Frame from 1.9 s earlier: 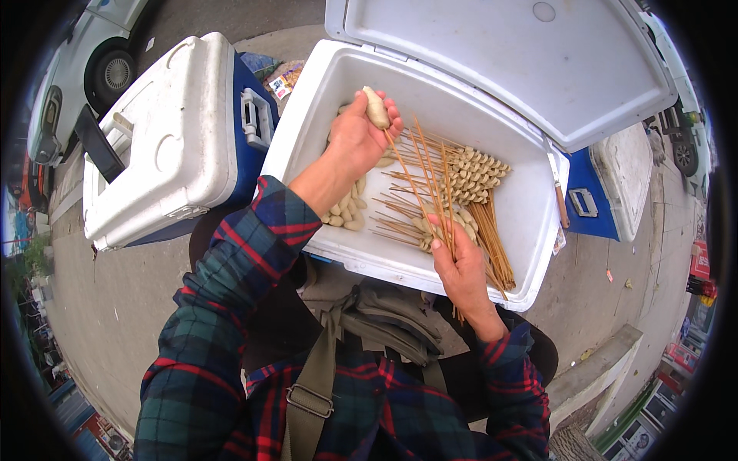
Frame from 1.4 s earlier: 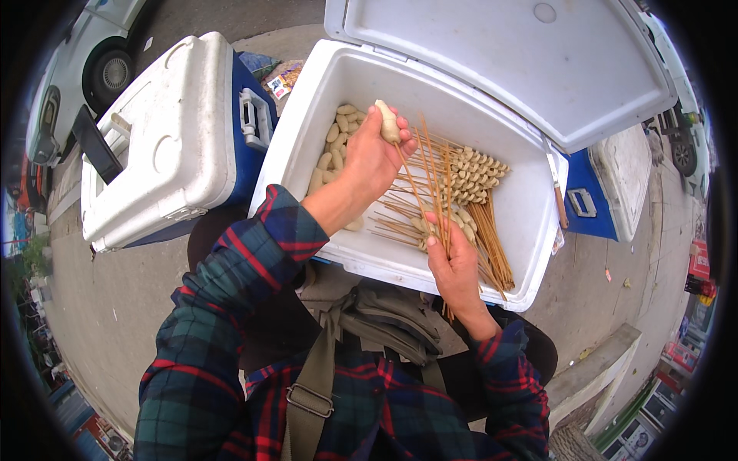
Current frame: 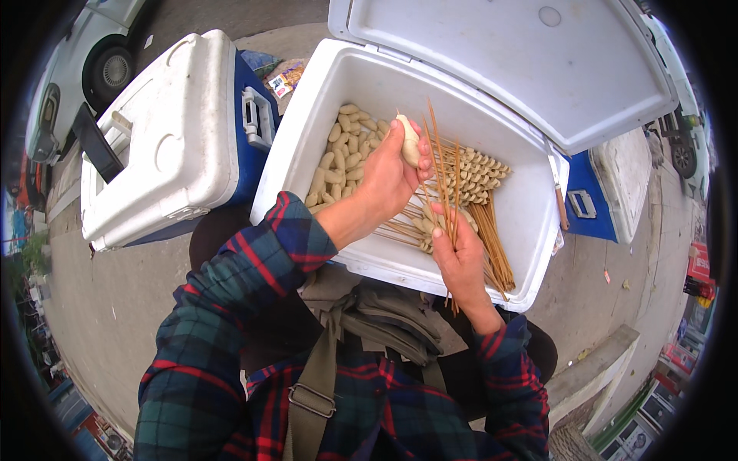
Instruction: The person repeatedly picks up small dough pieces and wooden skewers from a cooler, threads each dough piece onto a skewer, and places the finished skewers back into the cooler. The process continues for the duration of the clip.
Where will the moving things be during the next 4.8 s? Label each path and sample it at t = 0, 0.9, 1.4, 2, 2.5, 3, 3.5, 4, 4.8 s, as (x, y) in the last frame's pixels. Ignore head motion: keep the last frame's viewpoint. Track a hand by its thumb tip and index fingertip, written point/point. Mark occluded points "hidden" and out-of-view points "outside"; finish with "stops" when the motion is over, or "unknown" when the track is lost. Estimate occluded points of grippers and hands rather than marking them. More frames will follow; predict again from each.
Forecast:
pale oblong dough piece: (409, 141) (469, 220) (469, 220) hidden hidden hidden hidden hidden hidden
pale oblong dough piece: hidden hidden (373, 134) (393, 122) (438, 187) (424, 162) (412, 134) (384, 102) (395, 120)
small bunch of wooden skewers: (447, 207) (484, 236) (493, 232) (465, 213) (463, 190) (589, 314) (567, 280) (447, 215) (441, 221)
left hand: (395, 119)/(417, 133) (364, 151)/(361, 140) (377, 139)/(371, 132) (384, 105)/(400, 105) (441, 170)/(446, 168) (424, 142)/(428, 144) (401, 109)/(424, 114) (367, 81)/(387, 85) (379, 99)/(398, 106)
right hand: (436, 231)/(434, 207) (487, 248)/(485, 239) (488, 241)/(489, 243) (461, 229)/(452, 203) (444, 199)/(454, 187) (580, 314)/(574, 326) (557, 296)/(555, 263) (438, 236)/(436, 208) (430, 236)/(429, 209)

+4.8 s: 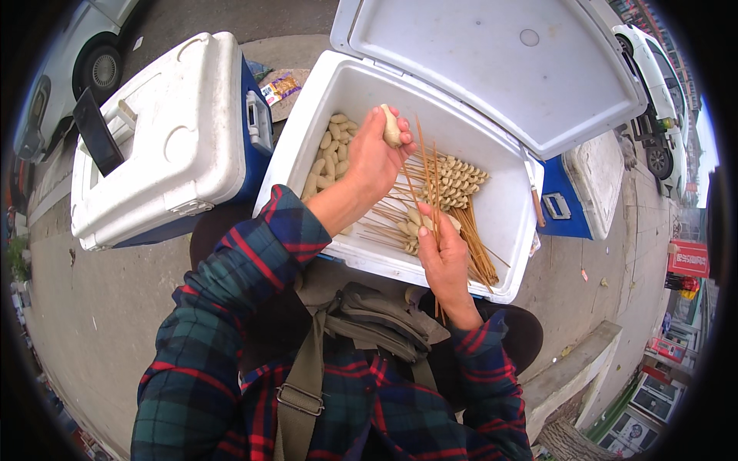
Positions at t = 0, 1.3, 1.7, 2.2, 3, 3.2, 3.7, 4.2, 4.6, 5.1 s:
pale oblong dough piece: hidden hidden hidden hidden (375, 131) (386, 127) (390, 126) (398, 137) (400, 135) (391, 125)
small bunch of wooden skewers: (432, 217) (438, 245) (458, 224) (468, 228) (432, 222) stops
left hand: (378, 108)/(394, 115) (345, 167)/(342, 163) (337, 168)/(340, 162) (334, 171)/(342, 165) (368, 115)/(385, 116) (374, 113)/(393, 114) (381, 111)/(397, 114) (393, 124)/(404, 123) (403, 126)/(408, 123) (393, 118)/(398, 111)
right hand: (423, 231)/(421, 207) (436, 245)/(440, 246) (455, 227)/(458, 236) (463, 223)/(465, 207) (429, 237)/(427, 213) (426, 239)/(424, 214) (429, 238)/(427, 213) stops

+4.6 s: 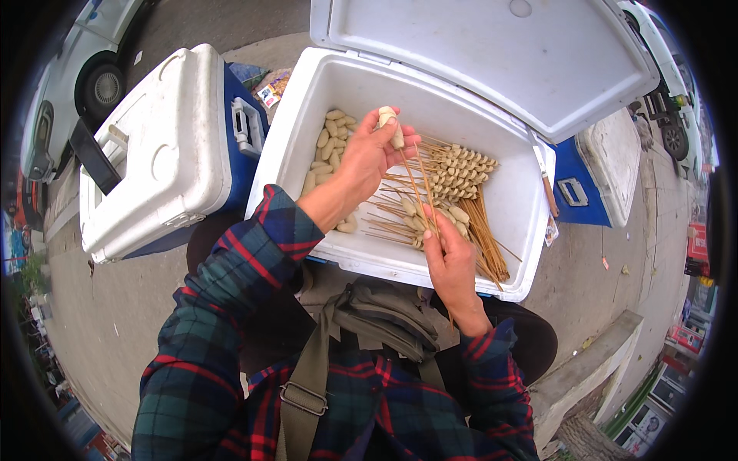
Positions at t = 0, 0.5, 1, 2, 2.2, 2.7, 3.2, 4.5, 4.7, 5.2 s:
pale oblong dough piece: (392, 127) (382, 117) (397, 129) (405, 152) (419, 174) (421, 197) (438, 211) hidden hidden hidden
pale oblong dough piece: hidden hidden hidden hidden hidden hidden hidden (391, 137) (398, 143) (410, 157)
small bunch of wooden skewers: (430, 221) (431, 221) (432, 220) (432, 217) (440, 213) (450, 230) (451, 234) (421, 225) (422, 225) (427, 229)
left hand: (391, 117)/(398, 114) (381, 110)/(387, 103) (397, 121)/(405, 115) (395, 136)/(414, 144) (406, 154)/(426, 164) (367, 151)/(368, 136) (360, 144)/(360, 135) (380, 124)/(398, 126) (388, 130)/(405, 131) (403, 144)/(421, 148)
right hand: (429, 233)/(429, 206) (429, 237)/(428, 210) (428, 234)/(428, 207) (424, 228)/(423, 203) (428, 216)/(423, 201) (446, 238)/(449, 234) (446, 236)/(454, 245) (421, 231)/(421, 204) (420, 230)/(420, 204) (422, 224)/(420, 199)

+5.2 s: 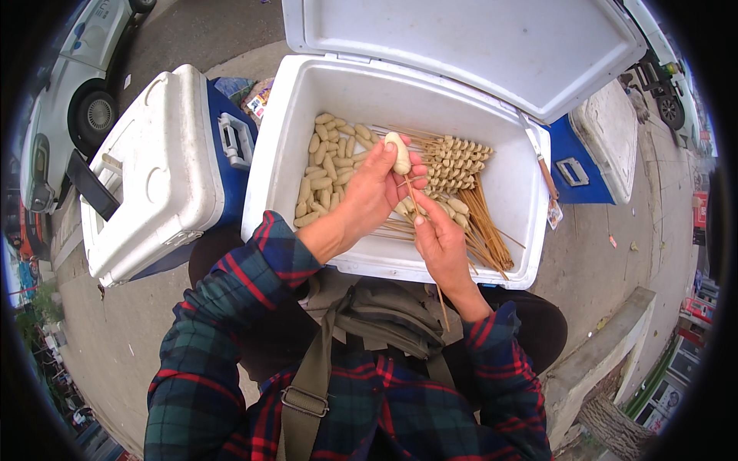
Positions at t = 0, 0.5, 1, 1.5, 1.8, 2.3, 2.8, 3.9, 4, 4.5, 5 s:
pale oblong dough piece: (399, 153) (400, 147) (403, 199) (397, 207) (397, 207) (397, 207) (397, 207) hidden hidden hidden hidden
small bunch of wooden skewers: (422, 225) (429, 199) (433, 230) hidden hidden hidden hidden hidden hidden hidden hidden
left hand: (389, 141)/(408, 143) (388, 136)/(398, 132) (380, 136)/(384, 133) (385, 137)/(390, 134) (390, 139)/(396, 136) (398, 144)/(404, 139) (407, 158)/(416, 156) (466, 211)/(465, 207) (479, 216)/(478, 210) (474, 236)/(483, 231) (495, 244)/(494, 241)
right hand: (417, 220)/(413, 195) (430, 213)/(426, 212) (445, 233)/(454, 240) (453, 213)/(458, 214) (449, 220)/(451, 220) (496, 211)/(498, 214) (510, 229)/(511, 238) (499, 237)/(500, 240) (496, 237)/(498, 241) (498, 234)/(500, 238) (524, 234)/(525, 234)

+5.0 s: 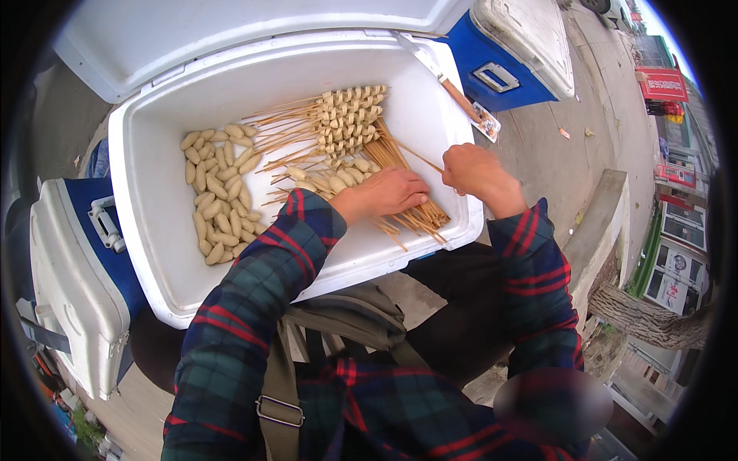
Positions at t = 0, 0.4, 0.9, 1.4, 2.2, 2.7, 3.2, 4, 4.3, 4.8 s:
few wooden skewers: (436, 167) (440, 158) (441, 147) (451, 146) (448, 144) (447, 145) (447, 142) (372, 233) hidden hidden
thick bundle of wooden skewers: (402, 179) (402, 179) (402, 179) (405, 172) (389, 169) (392, 166) (408, 166) (389, 224) (297, 229) (155, 205)
left hand: (423, 196)/(422, 192) (409, 188)/(405, 186) (388, 179)/(383, 178) (410, 175)/(409, 181) (398, 166)/(403, 170) (397, 151)/(401, 153) (397, 146)/(402, 152) (355, 225)/(367, 214) (294, 221)/(299, 218) (205, 201)/(215, 200)
right hand: (453, 174)/(456, 173) (461, 165)/(463, 162) (462, 155)/(457, 153) (469, 156)/(460, 153) (467, 151)/(464, 149) (466, 151)/(462, 150) (466, 148)/(464, 149) (389, 271)/(388, 277) (335, 290)/(344, 299) (448, 234)/(445, 237)

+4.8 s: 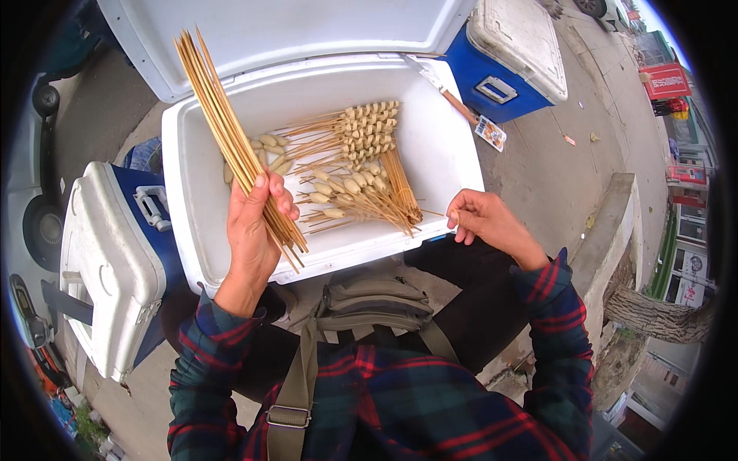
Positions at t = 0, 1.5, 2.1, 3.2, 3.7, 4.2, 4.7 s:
thick bundle of wooden skewers: (239, 152) (240, 151) (240, 148) (238, 160) (243, 160) (290, 144) (329, 150)
few wooden skewers: hidden hidden hidden (421, 152) (441, 154) (484, 149) (417, 149)
left hand: (259, 173)/(266, 175) (249, 177)/(258, 174) (254, 180)/(264, 181) (249, 184)/(263, 184) (256, 174)/(267, 171) (300, 169)/(312, 167) (329, 202)/(345, 172)
right hand: (453, 214)/(451, 218) (382, 171)/(389, 175) (395, 162)/(396, 165) (412, 170)/(415, 170) (425, 173)/(431, 170) (476, 145)/(480, 145) (411, 158)/(412, 157)

